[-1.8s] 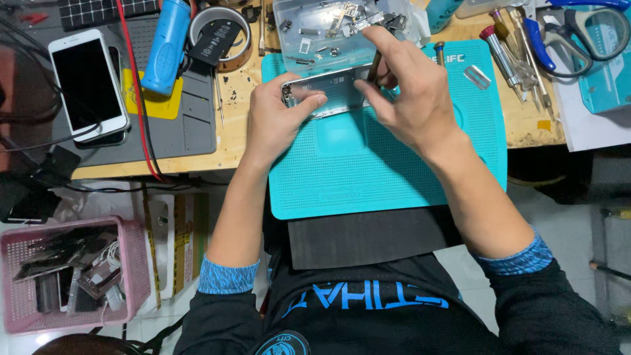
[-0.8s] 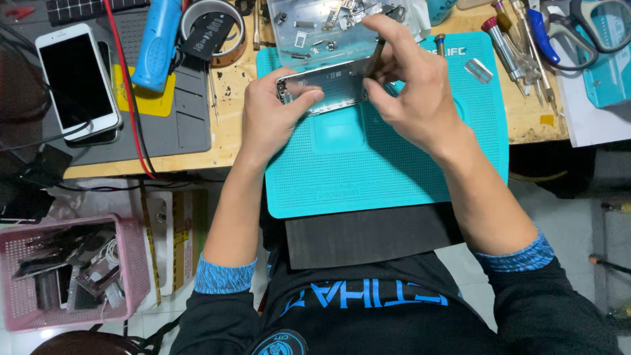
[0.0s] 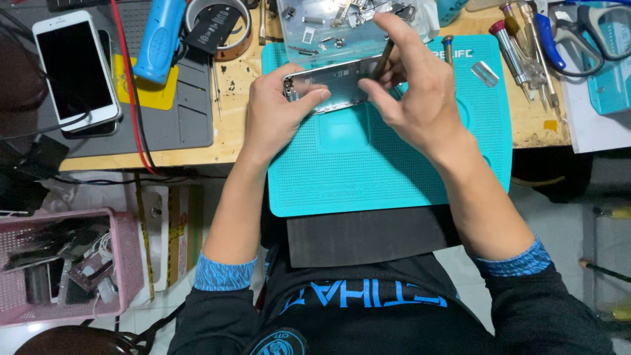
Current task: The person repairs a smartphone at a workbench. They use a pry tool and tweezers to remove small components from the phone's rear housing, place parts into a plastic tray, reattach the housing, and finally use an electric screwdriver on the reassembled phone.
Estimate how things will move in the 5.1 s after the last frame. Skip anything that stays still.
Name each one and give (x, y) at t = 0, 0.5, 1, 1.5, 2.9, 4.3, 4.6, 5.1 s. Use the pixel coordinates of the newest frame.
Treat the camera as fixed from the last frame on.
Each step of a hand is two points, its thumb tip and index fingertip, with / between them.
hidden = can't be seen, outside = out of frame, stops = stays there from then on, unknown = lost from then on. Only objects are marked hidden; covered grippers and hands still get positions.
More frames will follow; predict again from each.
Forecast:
silver phone rear housing: (334, 86) (335, 85) (335, 86) (339, 87) (336, 83) (312, 83) (316, 84) (325, 84)
brass-handled precision tool: (383, 59) (385, 59) (412, 33) outside (439, 94) hidden hidden hidden
curved metal tweezers: hidden hidden (412, 117) (412, 117) (412, 117) (411, 81) (406, 74) (431, 71)
left hand: (324, 94)/(317, 82) (325, 93)/(318, 83) (325, 94)/(317, 84) (329, 95)/(324, 88) (324, 91)/(319, 84) (295, 81)/(295, 67) (299, 82)/(300, 73) (311, 84)/(311, 77)
right hand: (371, 81)/(379, 19) (369, 81)/(382, 18) (393, 61)/(415, 2) outside (431, 87)/(442, 79) (408, 87)/(412, 82) (398, 81)/(405, 77) (414, 74)/(423, 70)

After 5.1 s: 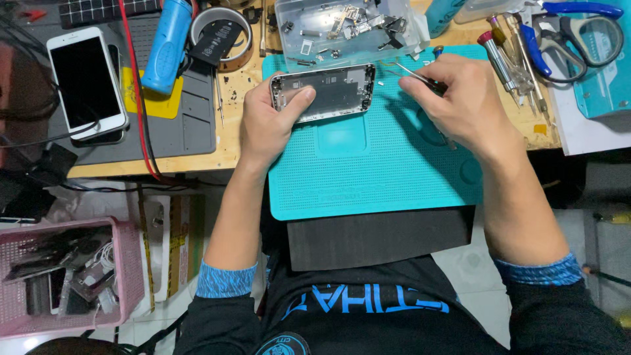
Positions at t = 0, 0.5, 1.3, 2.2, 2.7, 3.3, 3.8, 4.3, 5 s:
silver phone rear housing: (323, 94) (327, 94) (325, 95) (335, 101) (319, 98) (255, 66) (253, 61) (256, 61) (331, 108)
curved metal tweezers: (424, 80) (383, 107) (382, 114) (393, 46) (408, 43) (403, 46) (361, 47) (358, 52) (409, 70)
left hand: (310, 94)/(310, 87) (314, 94)/(312, 89) (313, 94)/(310, 88) (321, 103)/(316, 98) (299, 97)/(300, 90) (230, 83)/(235, 77) (225, 81)/(235, 75) (230, 78)/(237, 77) (306, 96)/(313, 92)
right hand: (408, 84)/(417, 79) (378, 115)/(374, 101) (381, 121)/(377, 110) (402, 52)/(401, 48) (425, 51)/(420, 45) (411, 54)/(410, 49) (367, 49)/(370, 50) (366, 59)/(364, 48) (381, 82)/(378, 75)

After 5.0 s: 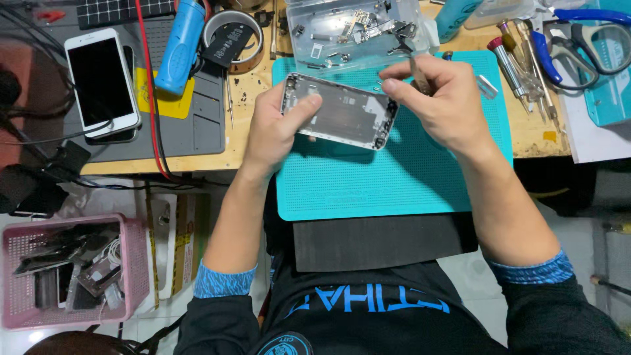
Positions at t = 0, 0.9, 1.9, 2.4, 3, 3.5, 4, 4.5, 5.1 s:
silver phone rear housing: (339, 111) (353, 119) (341, 130) (344, 131) (348, 129) (346, 129) stops
brass-handled precision tool: hidden hidden (434, 111) (442, 63) (393, 111) (383, 119) stops
curved metal tweezers: (418, 75) (420, 82) (418, 117) stops
left hand: (315, 99)/(321, 95) (336, 108)/(337, 98) (327, 113)/(324, 111) (349, 162)/(330, 108) (361, 150)/(334, 121) (364, 146)/(336, 123) (362, 145)/(334, 123) stops
right hand: (389, 86)/(387, 79) (400, 91)/(397, 80) (435, 107)/(446, 98) (442, 66)/(445, 68) (387, 114)/(391, 100) (369, 120)/(372, 112) (369, 118)/(372, 112) (362, 118)/(363, 112) (363, 115)/(363, 109)

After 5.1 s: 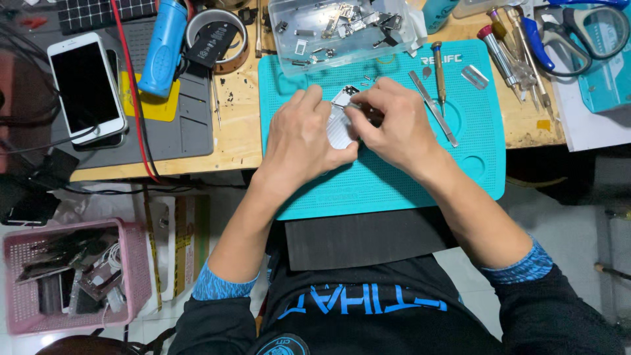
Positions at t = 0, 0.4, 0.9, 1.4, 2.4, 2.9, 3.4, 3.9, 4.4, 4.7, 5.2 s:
brass-handled precision tool: (369, 113) (369, 112) (370, 112) (370, 111) (420, 74) (403, 8) (376, 4) (373, 8) (382, 84) (372, 107) (369, 116)
left hand: (350, 143)/(326, 119) (349, 144)/(325, 120) (350, 144)/(326, 118) (350, 142)/(325, 119) (351, 148)/(330, 99) (341, 136)/(316, 97) (347, 154)/(325, 107) (347, 154)/(327, 105) (355, 138)/(327, 108) (355, 138)/(326, 109) (351, 133)/(322, 113)
right hand: (353, 109)/(353, 104) (352, 111)/(350, 103) (350, 109)/(352, 102) (352, 109)/(354, 100) (403, 81)/(413, 64) (401, 18)/outside outside outside/(370, 2) (377, 86)/(382, 82) (369, 113)/(372, 100) (359, 117)/(359, 107)

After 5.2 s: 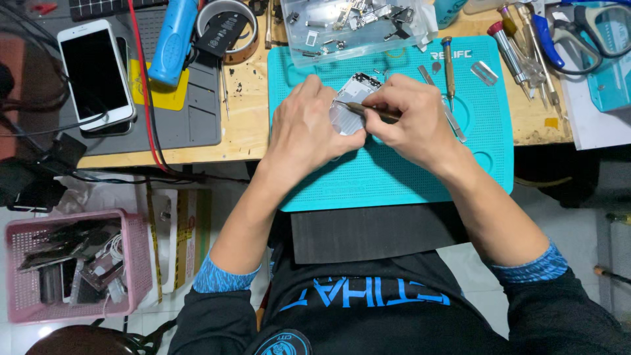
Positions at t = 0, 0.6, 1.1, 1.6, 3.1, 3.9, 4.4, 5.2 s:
left hand: (358, 128)/(329, 107) (357, 129)/(331, 107) (359, 129)/(331, 106) (359, 130)/(330, 106) (357, 132)/(331, 108) (359, 135)/(333, 105) (357, 135)/(333, 105) (357, 136)/(328, 71)

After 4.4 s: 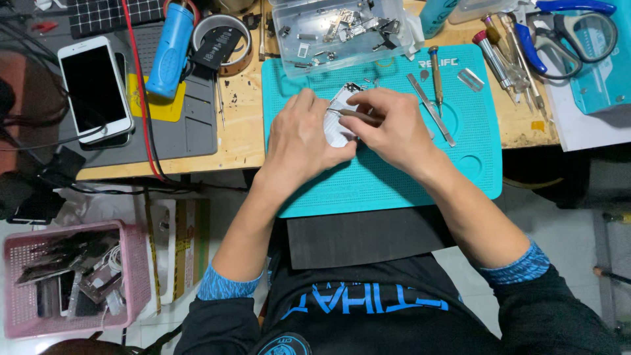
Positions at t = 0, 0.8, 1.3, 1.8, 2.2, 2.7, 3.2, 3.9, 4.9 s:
brass-handled precision tool: (365, 116) (364, 115) (367, 117) (378, 111) (381, 116) (403, 101) (374, 115) (374, 115) (382, 108)
left hand: (351, 143)/(326, 114) (350, 143)/(321, 82) (353, 146)/(322, 83) (356, 144)/(325, 87) (340, 118)/(337, 106) (352, 44)/(342, 41) (338, 84)/(335, 70) (325, 121)/(325, 109) (334, 113)/(330, 115)
right hand: (349, 116)/(350, 106) (348, 116)/(347, 109) (352, 120)/(349, 109) (365, 113)/(363, 106) (369, 119)/(366, 111) (389, 98)/(395, 95) (358, 115)/(360, 107) (361, 114)/(363, 108) (371, 107)/(372, 100)

